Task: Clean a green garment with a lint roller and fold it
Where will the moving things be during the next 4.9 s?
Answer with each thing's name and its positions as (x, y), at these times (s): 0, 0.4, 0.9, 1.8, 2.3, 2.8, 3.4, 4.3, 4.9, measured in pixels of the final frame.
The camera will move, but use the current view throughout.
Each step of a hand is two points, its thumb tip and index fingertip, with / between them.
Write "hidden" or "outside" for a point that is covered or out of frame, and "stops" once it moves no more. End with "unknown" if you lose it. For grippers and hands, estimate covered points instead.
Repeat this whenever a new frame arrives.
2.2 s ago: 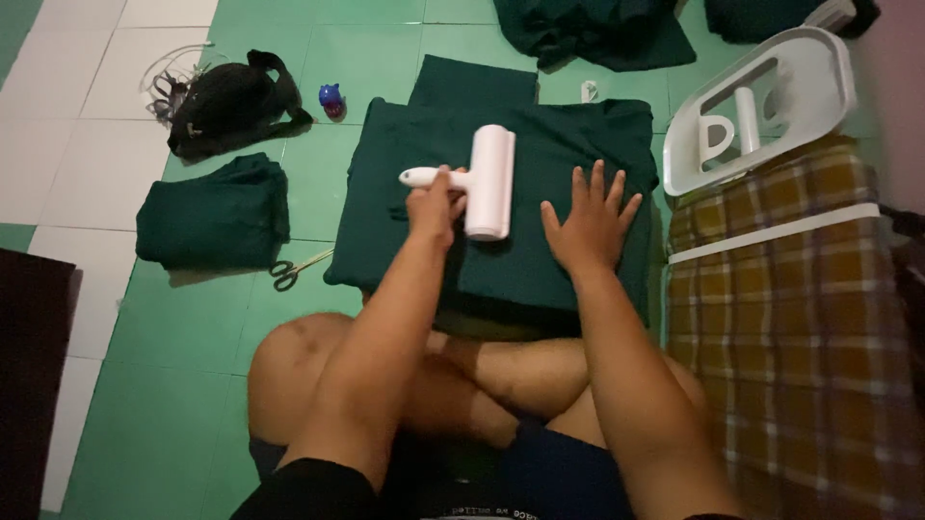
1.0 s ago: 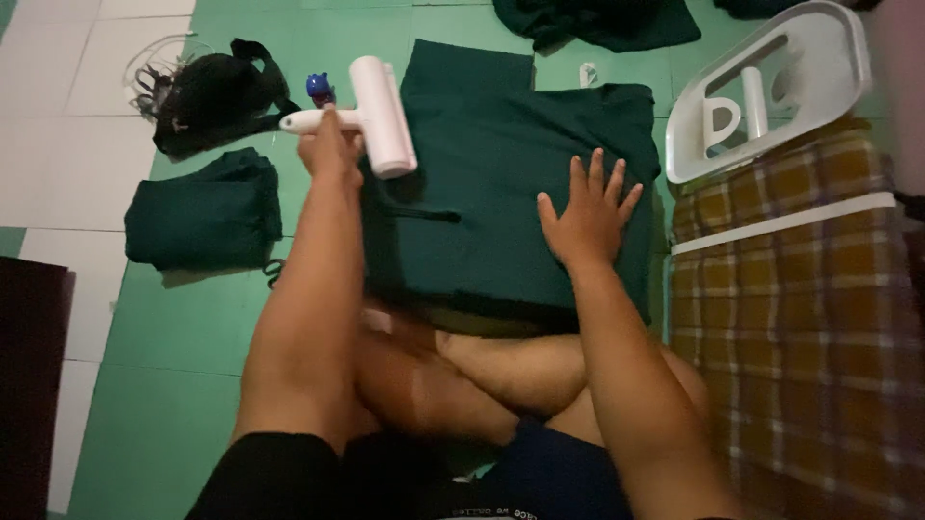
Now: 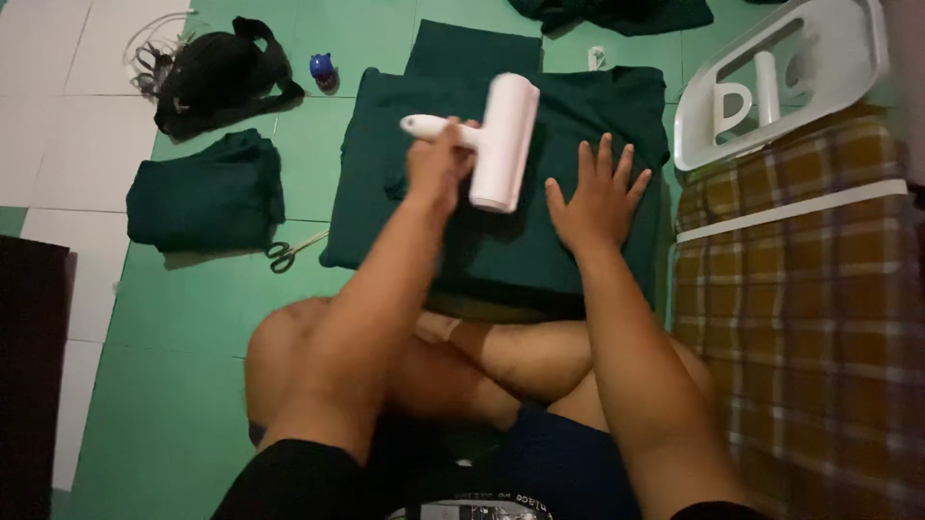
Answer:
white lint roller: (494, 142) (378, 121) (479, 152) (444, 149) (431, 99) (399, 122) (461, 153) (480, 143) (451, 139)
left hand: (454, 118)/(450, 124) (345, 108)/(350, 103) (445, 126)/(442, 130) (410, 128)/(406, 130) (390, 84)/(388, 85) (368, 103)/(366, 109) (425, 135)/(425, 138) (447, 124)/(449, 129) (407, 128)/(411, 128)

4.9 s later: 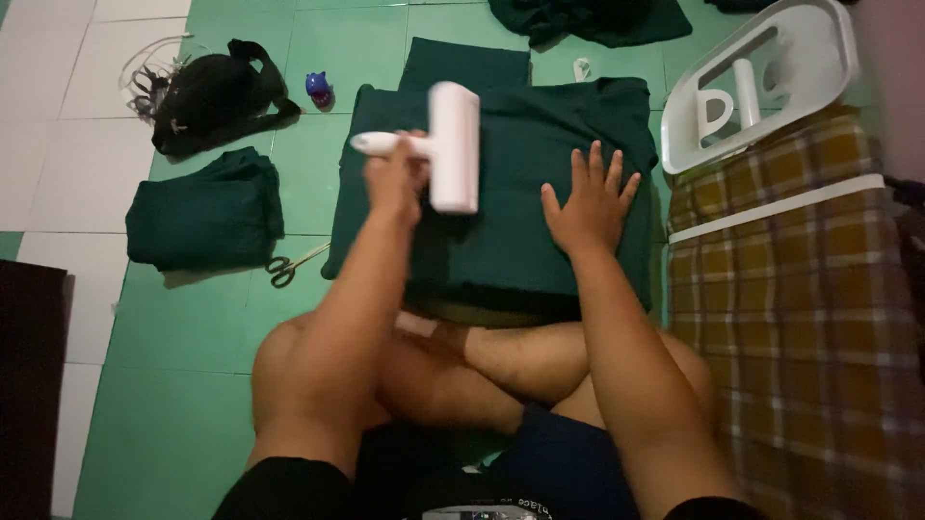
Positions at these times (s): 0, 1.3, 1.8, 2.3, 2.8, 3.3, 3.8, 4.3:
white lint roller: (445, 147) (389, 205) (265, 175) (256, 181) (255, 171) (267, 177) (269, 172) (264, 169)
left hand: (403, 137)/(406, 138) (354, 197)/(351, 198) (221, 185)/(221, 187) (219, 183)/(220, 180) (209, 177)/(209, 175) (222, 177)/(219, 176) (229, 171)/(235, 167) (227, 168)/(224, 165)
right hand: (546, 187)/(576, 155) (601, 248)/(625, 210) (492, 239)/(495, 223) (387, 184)/(395, 183) (546, 128)/(549, 123) (562, 156)/(571, 159) (489, 160)/(500, 164) (562, 138)/(559, 143)

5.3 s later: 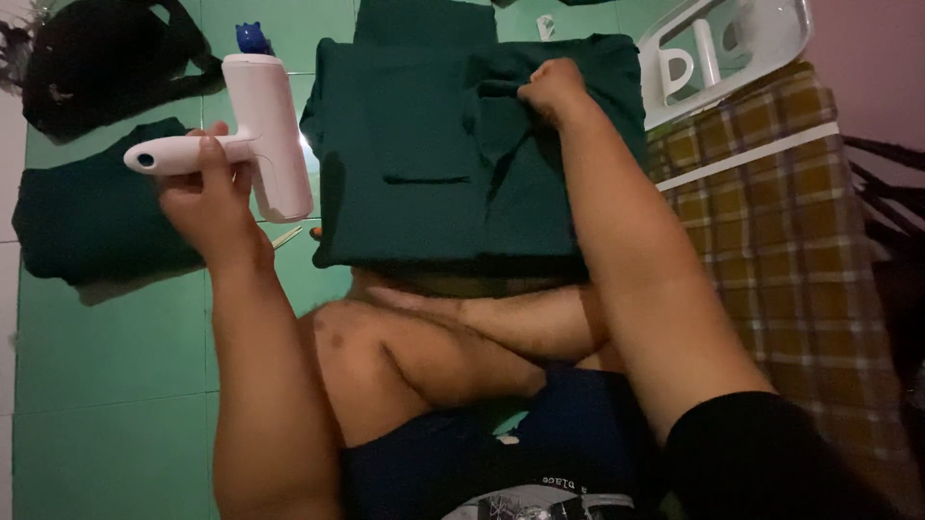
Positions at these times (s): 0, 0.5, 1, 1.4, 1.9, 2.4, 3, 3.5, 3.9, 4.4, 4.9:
white lint roller: (256, 140) (259, 141) (260, 150) (269, 155) (270, 147) (283, 158) (291, 158) (299, 156) (464, 144) (597, 135) (534, 115)
left hand: (212, 141)/(203, 138) (216, 143)/(198, 136) (217, 150)/(202, 146) (229, 151)/(216, 146) (234, 144)/(221, 135) (247, 152)/(236, 143) (256, 149)/(243, 143) (261, 152)/(240, 148) (394, 170)/(398, 165) (553, 240)/(552, 222) (498, 212)/(498, 183)
right hand: (523, 92)/(538, 88) (552, 63)/(578, 39) (564, 150)/(576, 129) (560, 105)/(574, 86) (572, 66)/(590, 39) (456, 114)/(469, 63) (512, 97)/(539, 55) (459, 211)/(478, 155) (471, 260)/(454, 243) (563, 183)/(570, 167) (590, 106)/(593, 102)

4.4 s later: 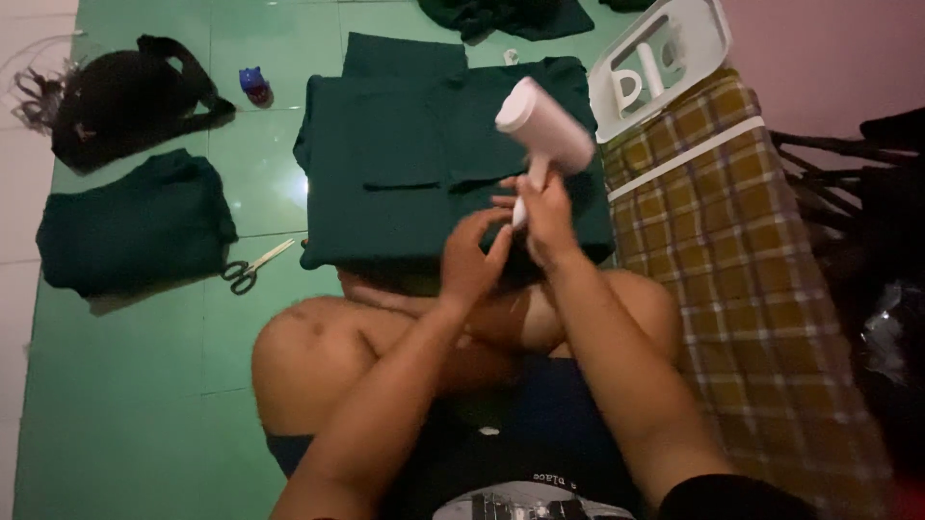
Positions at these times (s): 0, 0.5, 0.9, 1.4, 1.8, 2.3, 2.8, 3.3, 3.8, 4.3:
white lint roller: (545, 134) (492, 123) (491, 133) (505, 117) (518, 94) (515, 89) (549, 102) (556, 104) (559, 108) (554, 122)
left hand: (511, 225)/(508, 208) (467, 209)/(465, 183) stops
right hand: (519, 178)/(526, 165) (538, 111)/(543, 109) (527, 100)/(530, 103) (548, 90)/(551, 95) (550, 61)/(551, 66) (553, 57)/(559, 65) (577, 65)/(588, 74) (582, 67)/(593, 76) (592, 64)/(604, 76) (595, 82)/(601, 97)

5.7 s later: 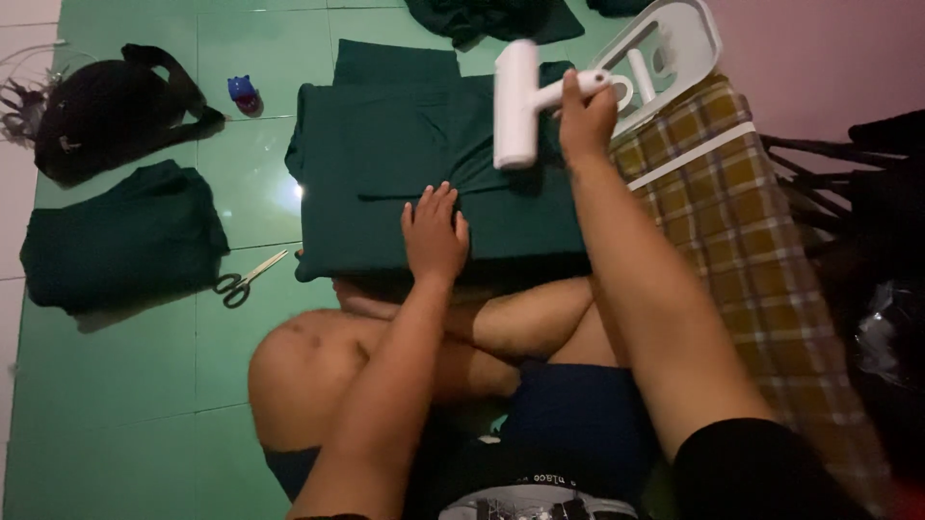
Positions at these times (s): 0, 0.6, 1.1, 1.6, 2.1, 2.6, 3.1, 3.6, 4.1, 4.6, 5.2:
white lint roller: (523, 104) (490, 132) (558, 103) (573, 136) (555, 132) (588, 108) (596, 111) (544, 129) (522, 128) (530, 120) (531, 128)
dark green garment: (445, 172) (445, 172) (445, 172) (445, 172) (454, 165) (457, 156) (456, 167) stops
left hand: (457, 214)/(454, 191) (458, 213)/(454, 192) (457, 213)/(453, 191) (455, 162)/(446, 154) (458, 76)/(461, 76) (477, 86)/(484, 67) (490, 128)/(483, 93) (481, 131)/(482, 97) (465, 122)/(464, 96) stops
right hand: (571, 75)/(576, 90) (532, 93)/(541, 102) (613, 78)/(611, 89) (638, 123)/(627, 135) (615, 110)/(608, 120) (653, 106)/(644, 112) (654, 100)/(651, 106) (591, 105)/(595, 112) (576, 106)/(577, 116) stops

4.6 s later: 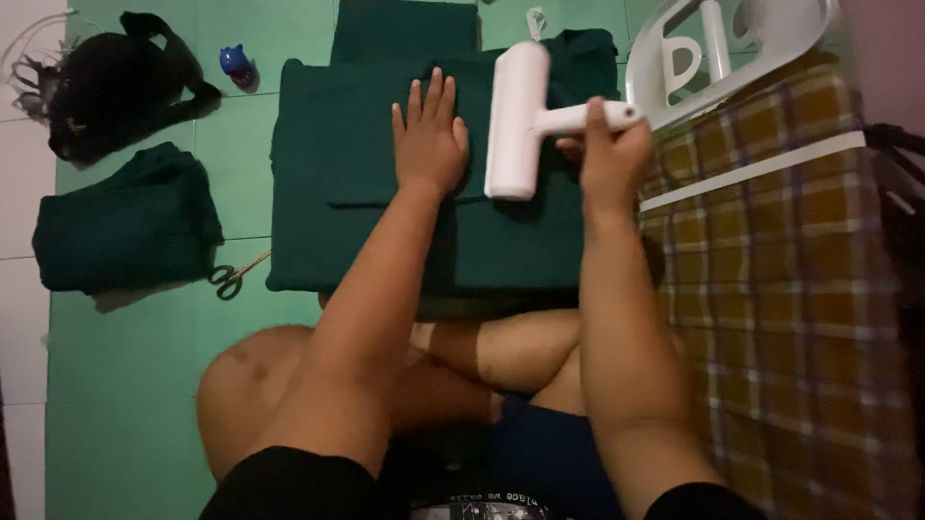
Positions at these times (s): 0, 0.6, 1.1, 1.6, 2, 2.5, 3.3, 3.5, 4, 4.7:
white lint roller: (526, 121) (529, 130) (531, 133) (576, 122) (566, 110) (560, 124) (520, 158) (516, 154) (516, 154) (490, 122)
left hand: (458, 120)/(450, 78) (459, 121)/(450, 79) (459, 122)/(450, 79) (459, 122)/(450, 81) (459, 123)/(451, 81) (461, 122)/(452, 80) (441, 295)/(433, 247) (439, 320)/(432, 264) (436, 328)/(425, 280) (440, 220)/(443, 205)
right hand: (602, 100)/(608, 108) (596, 100)/(601, 111) (602, 102)/(608, 113) (638, 98)/(644, 108) (634, 99)/(638, 104) (625, 97)/(632, 104) (535, 234)/(564, 191) (525, 269)/(541, 225) (526, 264)/(547, 228) (507, 180)/(524, 169)

